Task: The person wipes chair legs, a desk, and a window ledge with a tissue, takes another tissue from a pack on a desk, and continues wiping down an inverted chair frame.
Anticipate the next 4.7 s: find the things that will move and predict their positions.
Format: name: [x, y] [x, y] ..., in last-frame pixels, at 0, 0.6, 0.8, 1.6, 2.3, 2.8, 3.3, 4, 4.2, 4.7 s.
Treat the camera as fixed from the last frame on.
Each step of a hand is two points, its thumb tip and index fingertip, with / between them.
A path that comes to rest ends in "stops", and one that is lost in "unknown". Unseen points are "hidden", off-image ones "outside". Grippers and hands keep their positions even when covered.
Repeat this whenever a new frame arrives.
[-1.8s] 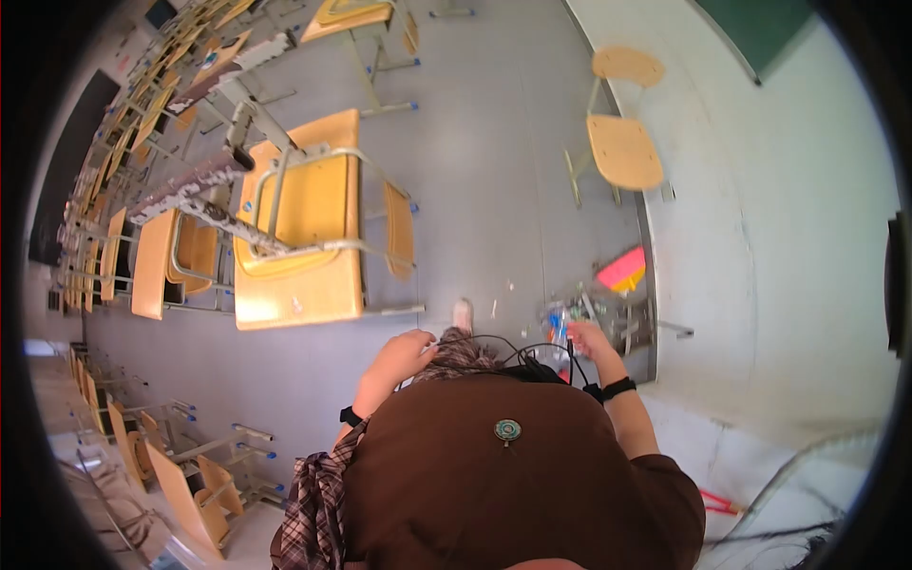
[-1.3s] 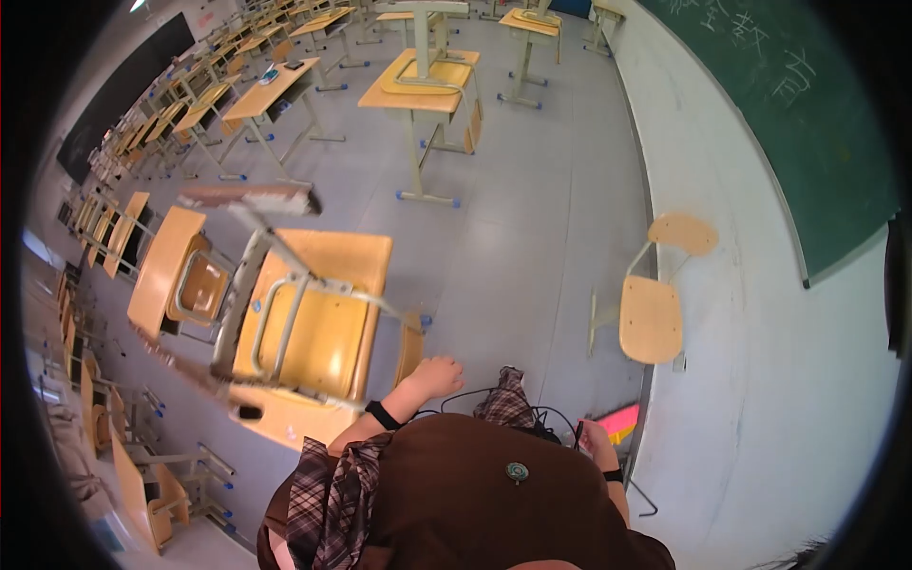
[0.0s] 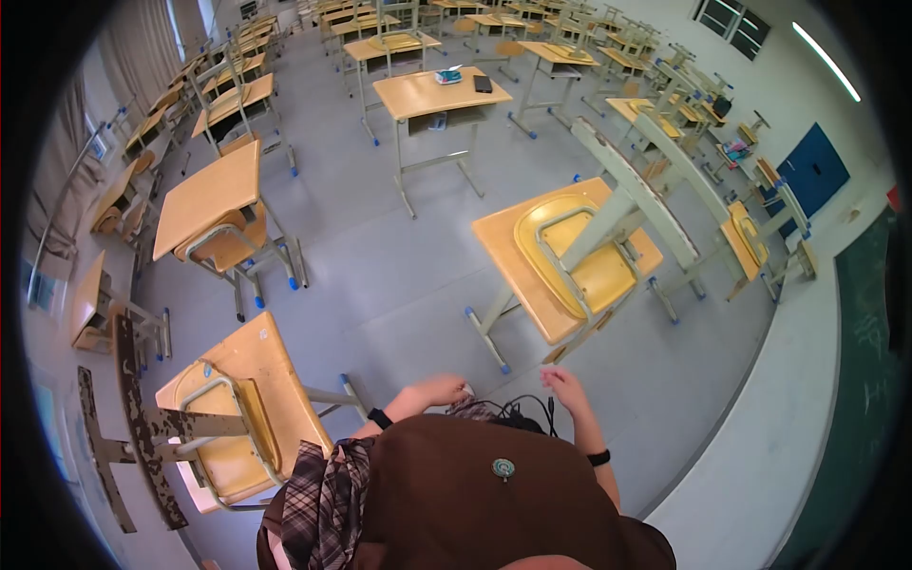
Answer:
teal and pink tissue pack: [449, 78] [449, 78] [449, 78] [449, 78] [432, 72] [418, 97] [410, 102] stops
white tissue: hidden [453, 68] [453, 68] [453, 68] [434, 71] [411, 73] [418, 52] [354, 70] [326, 71] [294, 83]
left hand: [466, 395]/[463, 389] [377, 260]/[375, 260] [361, 205]/[359, 204] [373, 99]/[373, 99] [376, 85]/[378, 85] [416, 104]/[423, 95] [415, 100]/[420, 93] [341, 78]/[345, 81] [317, 76]/[320, 77] [300, 88]/[303, 91]
right hand: [547, 377]/[540, 374] [456, 227]/[452, 229] [419, 181]/[416, 182] [446, 81]/[451, 76] [435, 74]/[435, 73] [413, 77]/[410, 77] [434, 55]/[432, 54] [376, 70]/[371, 71] [354, 72]/[349, 73] [300, 84]/[297, 87]

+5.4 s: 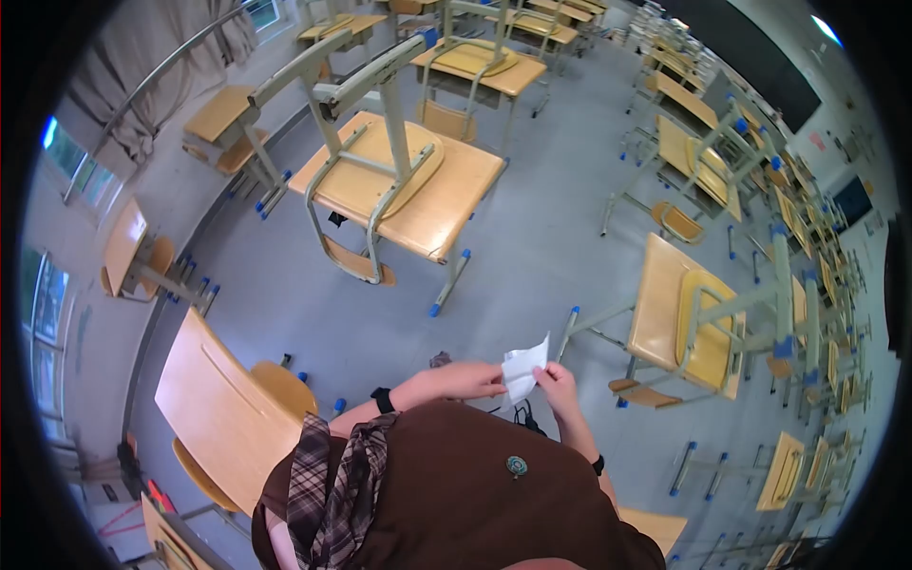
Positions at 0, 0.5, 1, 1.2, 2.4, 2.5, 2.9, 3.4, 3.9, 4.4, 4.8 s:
white tissue: [523, 370] [557, 167] [502, 145] [516, 121] [511, 3] [508, 3] [508, 7] [509, 16] [509, 13] [511, 36] [510, 23]
left hand: [503, 389]/[505, 377] [454, 239]/[439, 232] [505, 190]/[489, 196] [534, 152]/[522, 155] [508, 33]/[496, 28] [508, 31]/[496, 27] [502, 20]/[496, 18] [501, 24]/[495, 23] stops
right hand: [537, 365]/[533, 373] [562, 184]/[561, 183] [504, 168]/[500, 167] [516, 135]/[515, 136] [508, 14]/[505, 13] [508, 16]/[505, 13] [502, 19]/[499, 17] [502, 30]/[499, 29] [505, 22]/[502, 20] [504, 43]/[502, 44] [510, 29]/[507, 28]

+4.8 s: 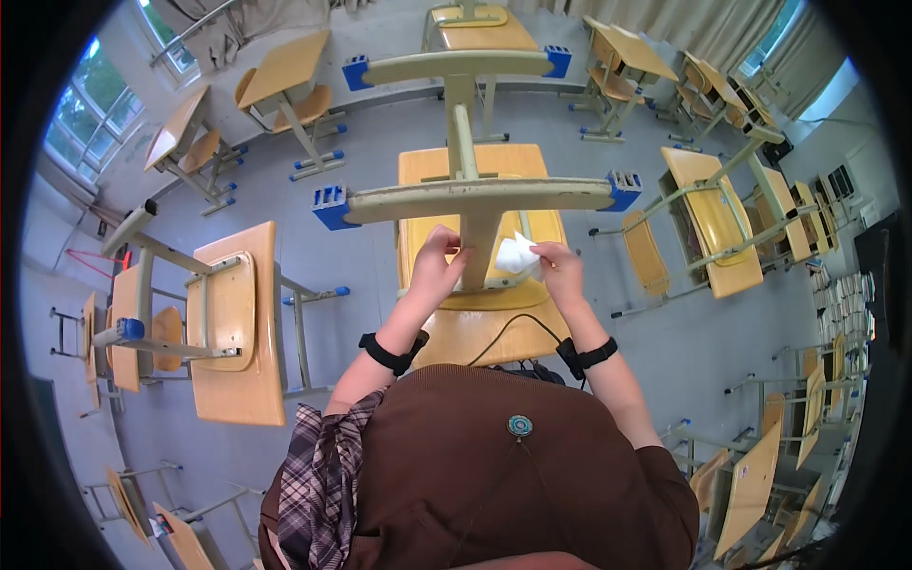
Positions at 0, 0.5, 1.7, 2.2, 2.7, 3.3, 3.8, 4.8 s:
white tissue: [516, 256] [493, 286] [524, 267] [531, 289] [497, 286] [645, 342] [580, 324] [702, 405]
left hand: [470, 250]/[459, 243] [471, 251]/[461, 243] [471, 249]/[462, 243] [471, 249]/[462, 242] [449, 255]/[446, 240] [547, 319]/[551, 316] [463, 314]/[466, 315] [623, 393]/[625, 394]
right hand: [542, 255]/[536, 249] [508, 294]/[503, 287] [539, 263]/[527, 257] [537, 284]/[528, 272] [510, 289]/[508, 287] [652, 347]/[653, 345] [591, 327]/[592, 323] [707, 415]/[710, 412]

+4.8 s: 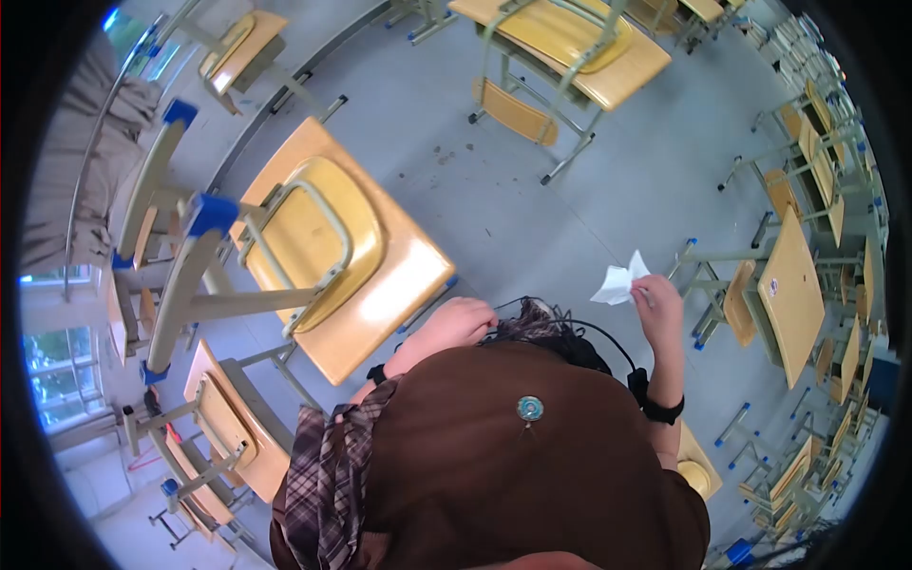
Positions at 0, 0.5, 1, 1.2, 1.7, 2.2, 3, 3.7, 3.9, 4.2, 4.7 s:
white tissue: [621, 281] [708, 228] [700, 84] [684, 60] [661, 21] [647, 8] outside outside outside outside outside
left hand: [483, 325]/[490, 323] [630, 240]/[631, 241] [660, 96]/[659, 97] [641, 71]/[638, 69] [626, 3]/outside outside outside [643, 35]/[633, 27] [644, 34]/[636, 27] [649, 28]/[642, 25] [650, 27]/[643, 24]
right hand: [636, 291]/[638, 286] [721, 241]/[724, 235] [711, 93]/[712, 89] [695, 65]/[695, 62] [667, 22]/[666, 19] [654, 8]/[653, 4] outside outside outside outside outside

